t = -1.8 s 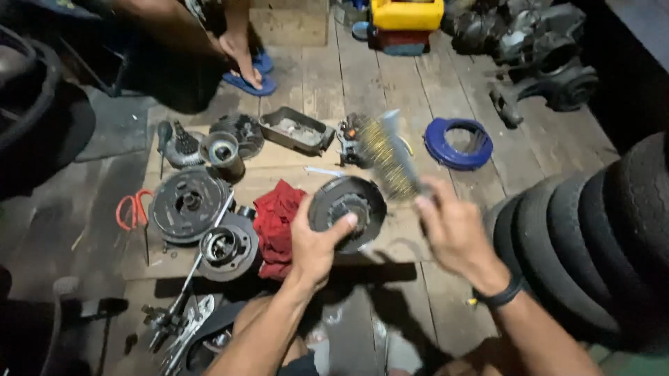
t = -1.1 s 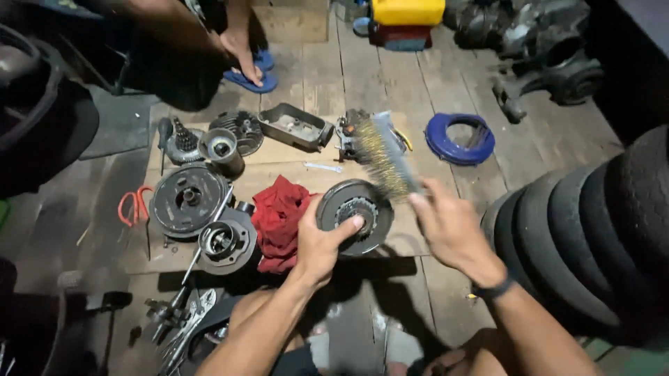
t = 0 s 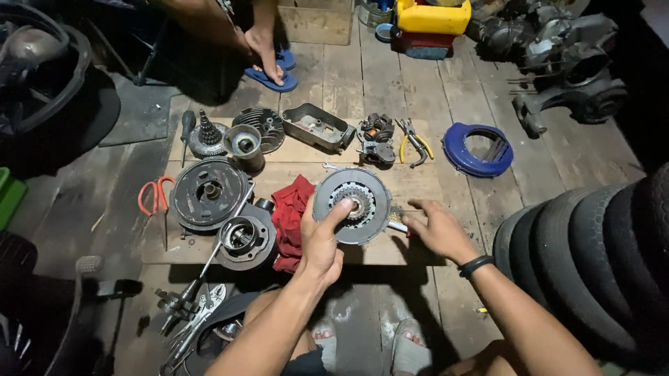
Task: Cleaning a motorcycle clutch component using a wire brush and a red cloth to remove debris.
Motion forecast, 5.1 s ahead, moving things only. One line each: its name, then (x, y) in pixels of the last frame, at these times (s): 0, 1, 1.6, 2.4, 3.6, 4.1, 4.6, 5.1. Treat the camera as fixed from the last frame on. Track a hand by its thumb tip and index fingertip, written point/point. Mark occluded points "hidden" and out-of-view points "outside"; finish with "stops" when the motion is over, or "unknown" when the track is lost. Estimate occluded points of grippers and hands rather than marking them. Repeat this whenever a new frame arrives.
round metal clutch assembly: (351, 206) (440, 197) (440, 192) (427, 200) (425, 224) (423, 227) (432, 217) (433, 222)
wire brush with red handle: (396, 222) (384, 216) stops
red cloth: (290, 221) (308, 208) (318, 216) (406, 216) (396, 236) (384, 238) (396, 240) (357, 245)
left hand: (353, 200)/(335, 184) (351, 209)/(334, 187) (318, 164)/(306, 172) (405, 225)/(395, 201) (404, 235)/(392, 214) (403, 242)/(396, 225) (442, 306)/(435, 285) (330, 204)/(337, 178)
right hand: (406, 219)/(410, 202) (416, 204)/(420, 189) (431, 238)/(434, 214) (428, 272)/(436, 234) (407, 195)/(408, 198) (409, 217)/(417, 218) (416, 204)/(400, 190) (421, 206)/(406, 192)

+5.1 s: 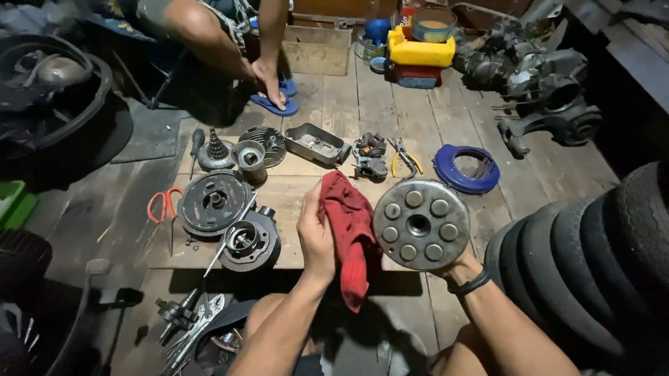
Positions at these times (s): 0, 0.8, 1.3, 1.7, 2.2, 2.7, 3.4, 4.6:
round metal clutch assembly: (420, 225) (399, 231) (400, 232) (406, 228) (405, 241) (389, 209) (350, 191) (350, 186)
red cloth: (349, 235) (366, 262) (366, 263) (369, 268) (367, 274) (378, 266) (355, 250) (359, 244)
left hand: (325, 202)/(331, 179) (360, 204)/(366, 221) (377, 213)/(372, 202) (369, 215)/(375, 200) (378, 213)/(376, 210) (375, 212)/(365, 197) (327, 199)/(324, 190) (353, 203)/(324, 195)
right hand: (408, 209)/(395, 198) (397, 216)/(387, 207) (394, 219)/(385, 209) (396, 222)/(388, 212) (397, 227)/(389, 216) (391, 211)/(385, 202) (376, 227)/(364, 223) (375, 217)/(371, 214)

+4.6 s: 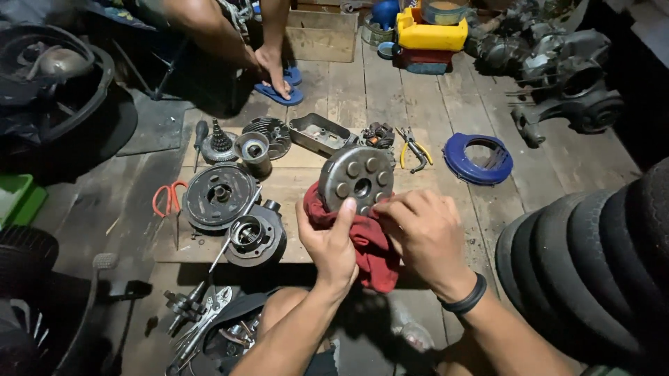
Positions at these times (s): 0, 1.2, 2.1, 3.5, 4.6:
round metal clutch assembly: (356, 182) (339, 177) (337, 182) (336, 178) (368, 187)
red cloth: (366, 242) (361, 230) (349, 241) (354, 231) (375, 245)
left hand: (360, 200)/(330, 190) (313, 190)/(312, 187) (306, 185)/(321, 175) (302, 184)/(317, 177) (343, 196)/(345, 184)
right hand: (382, 214)/(379, 211) (443, 174)/(448, 163) (373, 208)/(375, 213) (412, 200)/(400, 191) (393, 224)/(412, 163)

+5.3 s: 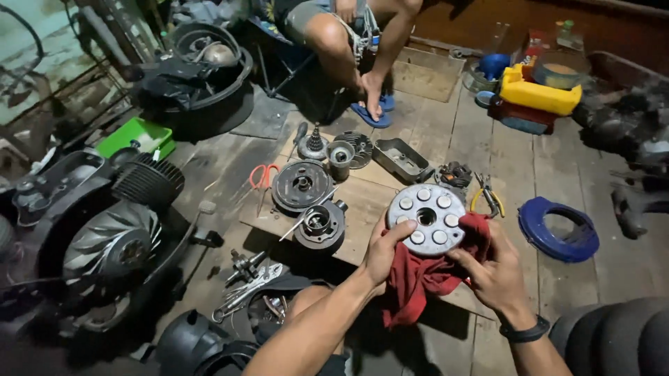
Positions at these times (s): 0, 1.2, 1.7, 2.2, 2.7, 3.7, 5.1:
round metal clutch assembly: (426, 219) (381, 208) (393, 212) (403, 212) (391, 205) (407, 212) (405, 208)
red cloth: (426, 272) (410, 254) (458, 275) (401, 287) (394, 271) (405, 277) (405, 258)
left hand: (413, 225)/(412, 202) (368, 217)/(392, 206) (378, 223)/(401, 215) (398, 221)/(396, 209) (380, 204)/(368, 190) (402, 213)/(401, 204) (383, 207)/(387, 197)
right hand: (452, 253)/(467, 217) (484, 233)/(468, 230) (598, 257)/(552, 240) (424, 259)/(419, 228) (411, 259)/(406, 235) (430, 249)/(418, 230) (408, 256)/(411, 243)

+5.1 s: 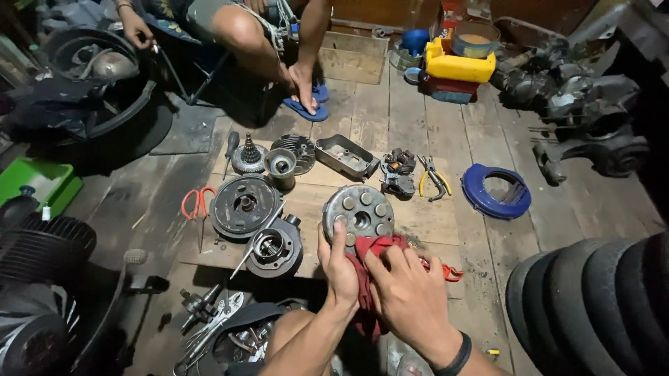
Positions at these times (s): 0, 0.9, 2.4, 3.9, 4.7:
round metal clutch assembly: (359, 218) (363, 225) (415, 249) (392, 260) (386, 260)
red cloth: (369, 274) (382, 279) (423, 298) (420, 231) (398, 236)
left hand: (336, 224)/(337, 208) (334, 225)/(337, 205) (418, 296)/(404, 250) (405, 281)/(385, 215) (393, 280)/(383, 220)
right hand: (371, 271)/(372, 256) (421, 252)/(422, 243) (435, 263)/(411, 254) (412, 268)/(401, 273) (402, 277)/(390, 285)

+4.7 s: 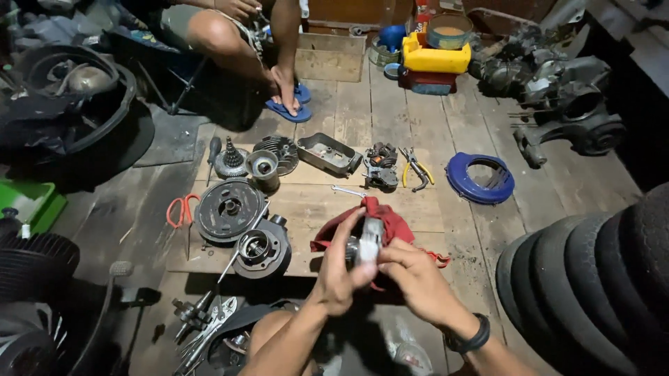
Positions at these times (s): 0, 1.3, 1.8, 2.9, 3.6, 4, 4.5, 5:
round metal clutch assembly: (367, 249) (370, 292) (353, 250) (333, 230) (336, 232) (350, 242) (355, 249) (363, 256)
red cloth: (378, 225) (407, 223) (436, 225) (397, 250) (400, 257) (383, 272) (379, 261) (369, 301)
left hand: (372, 266)/(361, 209) (344, 280)/(380, 213) (314, 235)/(357, 199) (293, 212)/(333, 204) (303, 214)/(338, 204) (330, 214)/(361, 224) (348, 224)/(377, 241) (359, 233)/(373, 224)
right hand: (385, 264)/(373, 273) (398, 243)/(423, 198) (465, 206)/(474, 184) (423, 214)/(413, 216) (426, 218)/(425, 218) (389, 252)/(368, 248) (387, 266)/(353, 257) (389, 267)/(380, 231)

